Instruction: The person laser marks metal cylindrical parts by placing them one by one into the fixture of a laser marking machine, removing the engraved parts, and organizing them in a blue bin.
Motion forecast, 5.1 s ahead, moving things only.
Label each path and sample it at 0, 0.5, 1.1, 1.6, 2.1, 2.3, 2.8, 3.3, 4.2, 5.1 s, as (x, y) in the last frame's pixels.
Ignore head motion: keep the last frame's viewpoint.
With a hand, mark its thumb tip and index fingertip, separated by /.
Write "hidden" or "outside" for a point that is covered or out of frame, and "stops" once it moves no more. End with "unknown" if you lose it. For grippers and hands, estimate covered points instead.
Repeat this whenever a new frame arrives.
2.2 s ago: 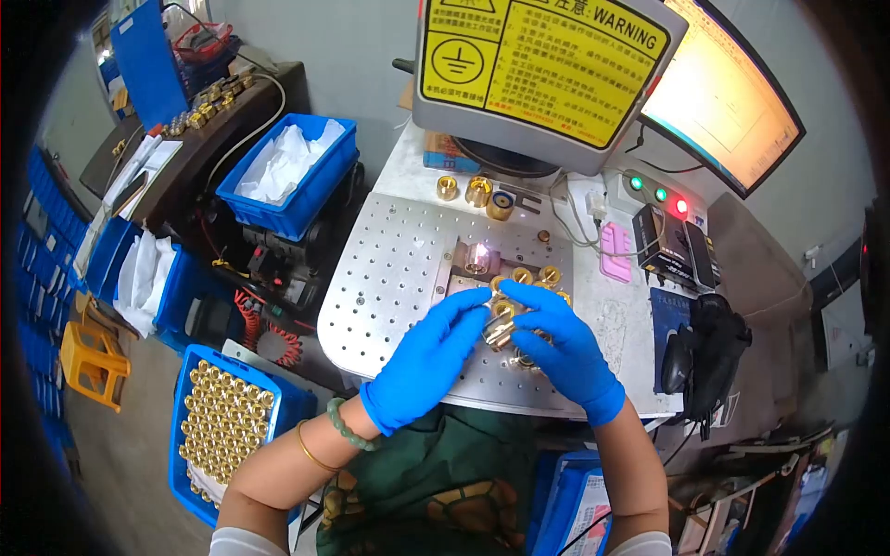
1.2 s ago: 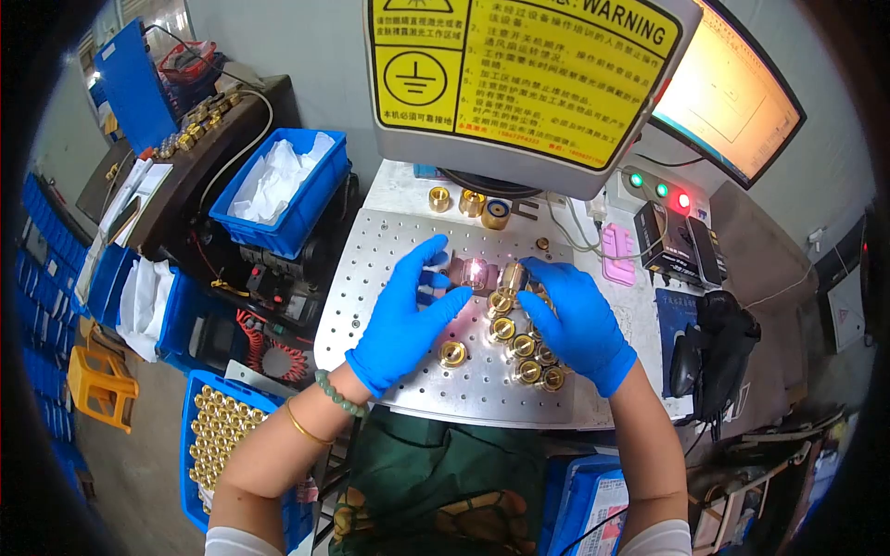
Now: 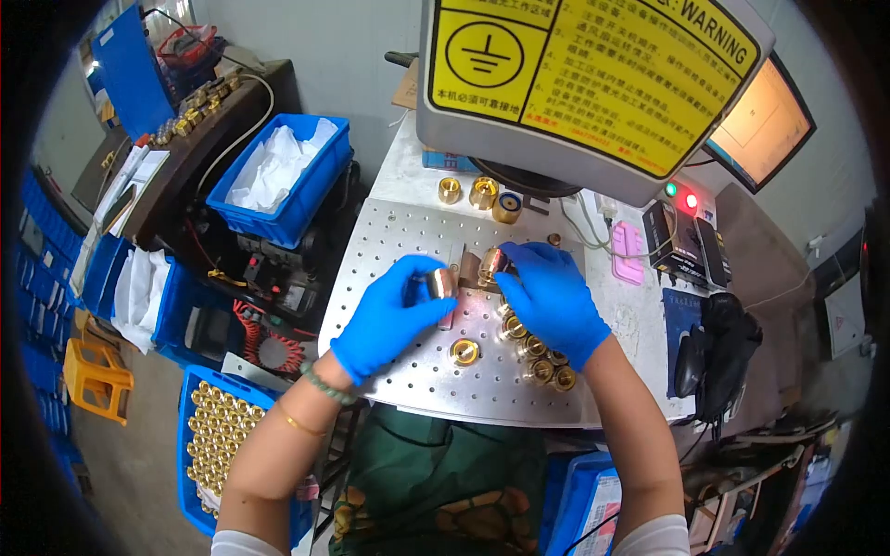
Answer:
brass cylindrical part: (464, 352) (464, 352) (464, 352) (464, 352) (464, 352) (464, 352) (464, 352) (464, 352) (464, 352) (252, 447)
brass cylindrical part: (442, 284) (437, 352) hidden hidden (439, 350) (439, 350) (439, 350) (439, 350) (439, 349) (264, 475)
brass cylindrical part: (492, 265) (487, 268) (487, 268) (487, 268) (487, 268) (487, 268) (487, 268) (489, 268) hidden (233, 464)
brass cylindrical part: (515, 327) (513, 326) (500, 328) (508, 286) (523, 267) (523, 266) (519, 265) (519, 263) (487, 267) (487, 267)
left hand: (450, 303)/(445, 276) (441, 373)/(448, 327) (492, 338)/(500, 308) (487, 298)/(483, 271) (469, 286)/(459, 233) (471, 298)/(472, 233) (473, 300)/(479, 234) (493, 298)/(491, 231) (414, 371)/(436, 351) (256, 481)/(249, 458)
right hand: (506, 275)/(509, 254) (519, 317)/(522, 302) (515, 345)/(508, 318) (518, 316)/(521, 277) (532, 289)/(539, 260) (532, 287)/(538, 259) (528, 286)/(535, 258) (528, 282)/(535, 255) (527, 322)/(530, 288) (529, 320)/(522, 292)

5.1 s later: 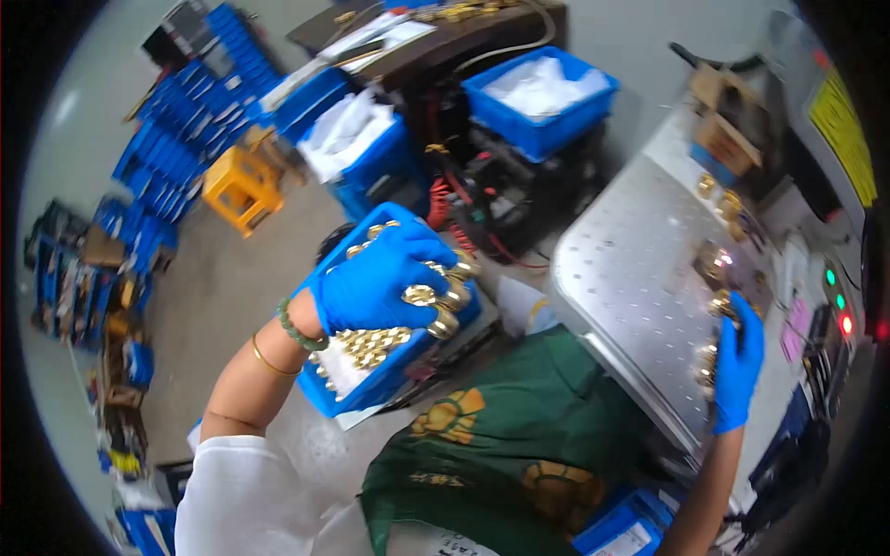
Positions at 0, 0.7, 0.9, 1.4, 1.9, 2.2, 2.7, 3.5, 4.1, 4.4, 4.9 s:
brass cylindrical part: (716, 263) (716, 263) (716, 263) (716, 263) (716, 263) (715, 262) (677, 274) (691, 323) stops
brass cylindrical part: (722, 300) (722, 300) (722, 300) (723, 302) (737, 289) (746, 275) (723, 257) stops
brass cylindrical part: hidden hidden hidden hidden hidden hidden hidden (741, 301) (738, 290) (736, 276) (751, 273)
left hand: (432, 323)/(442, 298) (352, 379)/(347, 369) (349, 371)/(343, 360) (676, 305)/(695, 273) (740, 276)/(736, 265) (716, 265)/(729, 223) (687, 291)/(688, 270) (700, 320)/(721, 281) (729, 280)/(727, 270) (727, 286)/(722, 259) (705, 270)/(709, 215)
right hand: (727, 324)/(733, 298) (730, 324)/(736, 298) (730, 325)/(737, 301) (725, 314)/(730, 304) (732, 315)/(750, 281) (745, 295)/(756, 273) (725, 276)/(733, 258) (734, 315)/(737, 306) (738, 314)/(748, 274) (729, 309)/(744, 274) (747, 296)/(756, 275)

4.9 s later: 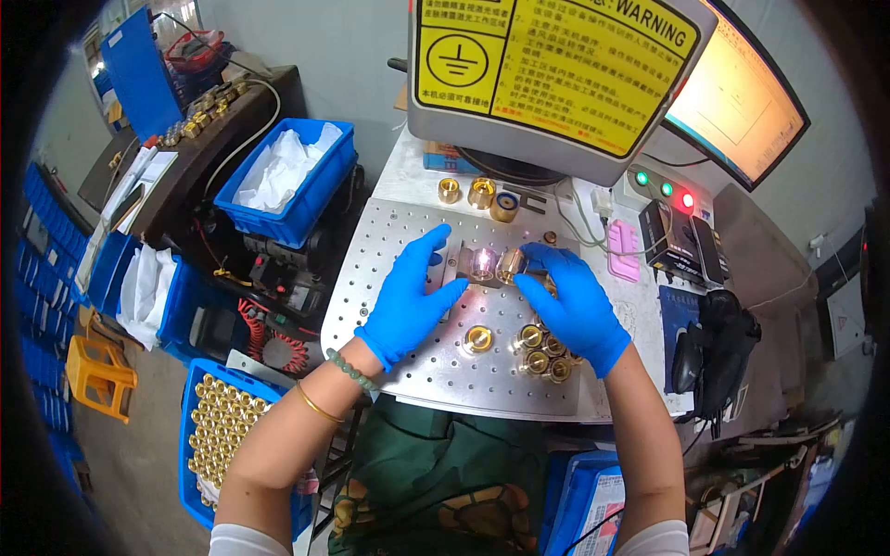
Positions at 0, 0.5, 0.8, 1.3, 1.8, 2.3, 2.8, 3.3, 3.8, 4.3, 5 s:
brass cylindrical part: (481, 263) (481, 263) (481, 263) (456, 259) (453, 338) stops
brass cylindrical part: (510, 264) (513, 263) (513, 260) (497, 258) (483, 263) (483, 263) (483, 263) (483, 263) (483, 263) (483, 263) (426, 283)
brass cylindrical part: (531, 336) (531, 336) (531, 336) (531, 336) (531, 336) (505, 332) (491, 295) (505, 267) (512, 263) (512, 262) (486, 262)
left hand: (462, 287)/(443, 232) (473, 297)/(470, 232) (483, 294)/(482, 227) (470, 280)/(462, 247) (452, 358)/(461, 321) (482, 346)/(481, 301) (479, 291)/(498, 283) (443, 263)/(442, 247) (468, 294)/(457, 237) (479, 293)/(476, 231) (436, 300)/(434, 278)
right hand: (522, 284)/(526, 256) (523, 282)/(529, 252) (522, 279)/(527, 251) (508, 270)/(513, 244) (521, 291)/(523, 272) (520, 332)/(515, 321) (503, 320)/(502, 281) (518, 286)/(519, 257) (521, 280)/(527, 251) (521, 280)/(526, 250) (495, 272)/(498, 249)

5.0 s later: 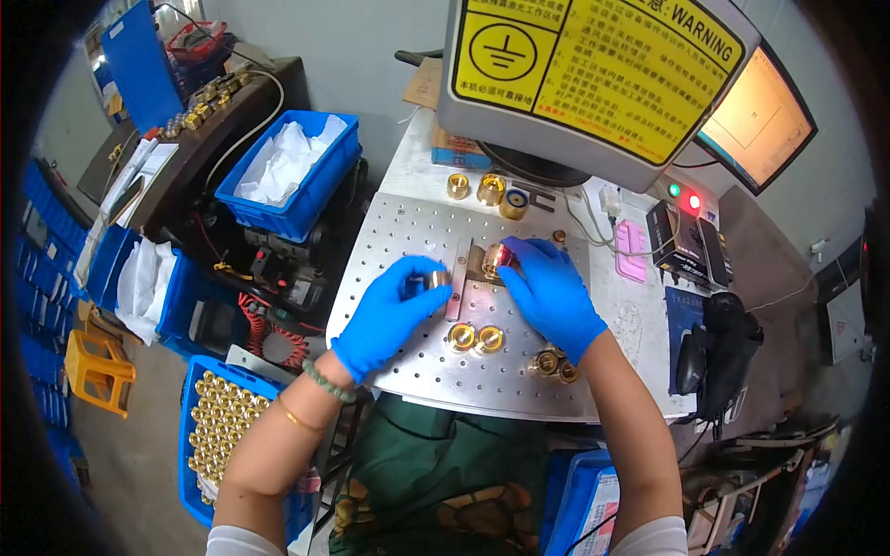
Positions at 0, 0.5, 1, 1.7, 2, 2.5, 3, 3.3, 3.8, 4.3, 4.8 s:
brass cylindrical part: (489, 338) (489, 338) (495, 339) (234, 441) hidden hidden hidden hidden hidden hidden hidden
brass cylindrical part: (462, 335) (462, 335) (475, 357) (243, 464) hidden hidden hidden hidden hidden hidden hidden
brass cylindrical part: (437, 282) (440, 349) (457, 378) (216, 457) hidden hidden hidden hidden hidden hidden hidden
brass cylindrical part: (496, 260) (493, 262) (493, 262) (493, 262) (493, 262) (493, 262) (493, 262) (493, 262) (493, 262) (488, 258) (463, 309)
brass cylindrical part: hidden hidden hidden hidden hidden hidden (554, 304) (533, 296) (508, 291) (522, 261) (492, 263)
left hand: (446, 299)/(444, 276) (435, 359)/(455, 328) (460, 368)/(471, 356) (241, 465)/(237, 446) (209, 501)/(202, 495) (210, 466)/(200, 456) (427, 353)/(429, 328) (487, 326)/(498, 313) (501, 293)/(495, 270) (495, 278)/(483, 221) (475, 325)/(470, 298)
right hand: (506, 271)/(509, 248) (535, 294)/(538, 264) (539, 306)/(542, 284) (539, 299)/(535, 283) (543, 296)/(538, 282) (543, 296)/(540, 284) (557, 297)/(561, 294) (550, 296)/(553, 292) (520, 322)/(522, 282) (533, 281)/(539, 250) (507, 279)/(512, 247)

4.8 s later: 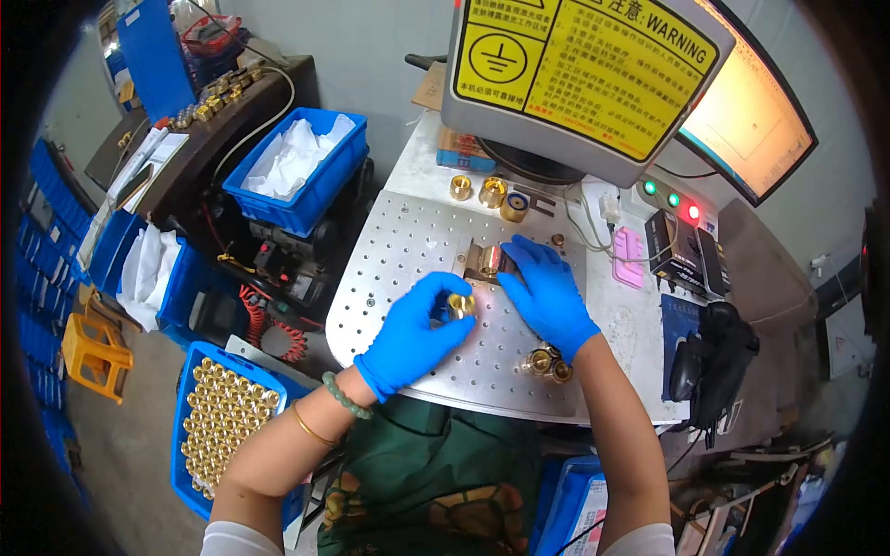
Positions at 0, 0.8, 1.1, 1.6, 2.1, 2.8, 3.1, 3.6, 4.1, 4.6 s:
brass cylindrical part: (460, 304) (481, 331) stops
brass cylindrical part: (491, 261) (494, 262) (494, 262) (494, 262) (494, 262) (494, 262) (494, 262) (494, 262) (479, 245) (458, 328)
brass cylindrical part: hidden (552, 280) (510, 301) (497, 282) (552, 263) (534, 270) (532, 271) (526, 273) (526, 274) (498, 255)
left hand: (471, 320)/(468, 294) (485, 323)/(488, 285) (482, 290)/(517, 293) (492, 288)/(483, 253) (451, 308)/(440, 271) (455, 311)/(451, 281) (455, 313)/(450, 280) (459, 313)/(446, 274) (483, 268)/(479, 232) (463, 346)/(466, 313)
right hand: (505, 278)/(511, 247) (559, 287)/(560, 278) (533, 312)/(521, 291) (508, 310)/(513, 260) (558, 271)/(555, 260) (538, 285)/(543, 264) (535, 288)/(542, 264) (528, 290)/(538, 265) (530, 285)/(535, 267) (497, 267)/(500, 244)

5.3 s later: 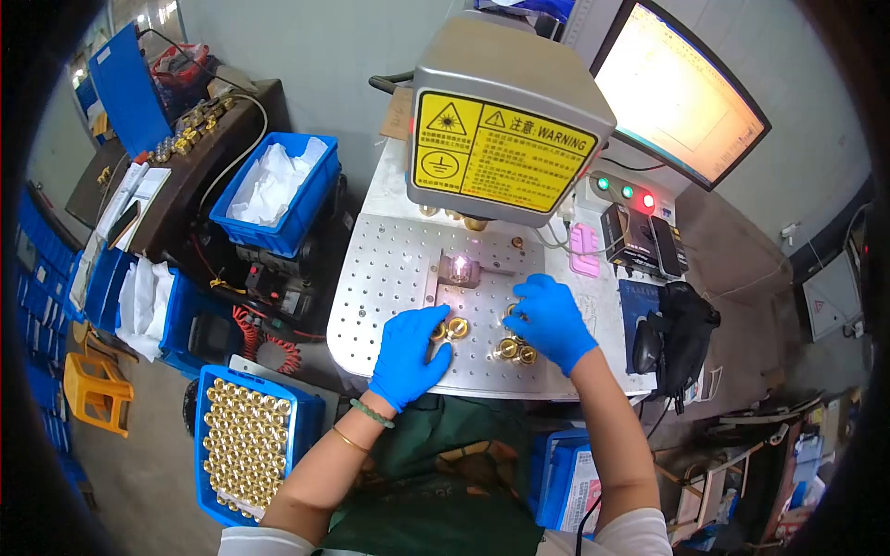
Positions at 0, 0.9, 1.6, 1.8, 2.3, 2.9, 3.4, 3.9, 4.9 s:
brass cylindrical part: (460, 268) (460, 268) (460, 268) (460, 268) (460, 268) (459, 269) (420, 341) (433, 346) (214, 467)
brass cylindrical part: (515, 313) (476, 307) (507, 283) (505, 284) (491, 272) (482, 268) (459, 270) stops
left hand: (446, 347)/(448, 312) (469, 306)/(475, 297) (472, 347)/(468, 312) (477, 349)/(475, 315) (448, 294)/(440, 250) (463, 289)/(456, 245) (427, 354)/(422, 328) (429, 349)/(447, 333) (233, 474)/(222, 460)
right hand: (512, 320)/(518, 310) (480, 332)/(486, 294) (517, 294)/(515, 275) (513, 296)/(511, 276) (499, 287)/(504, 263) (492, 280)/(494, 257) (471, 283)/(471, 256) (509, 317)/(511, 289) (510, 317)/(506, 292)

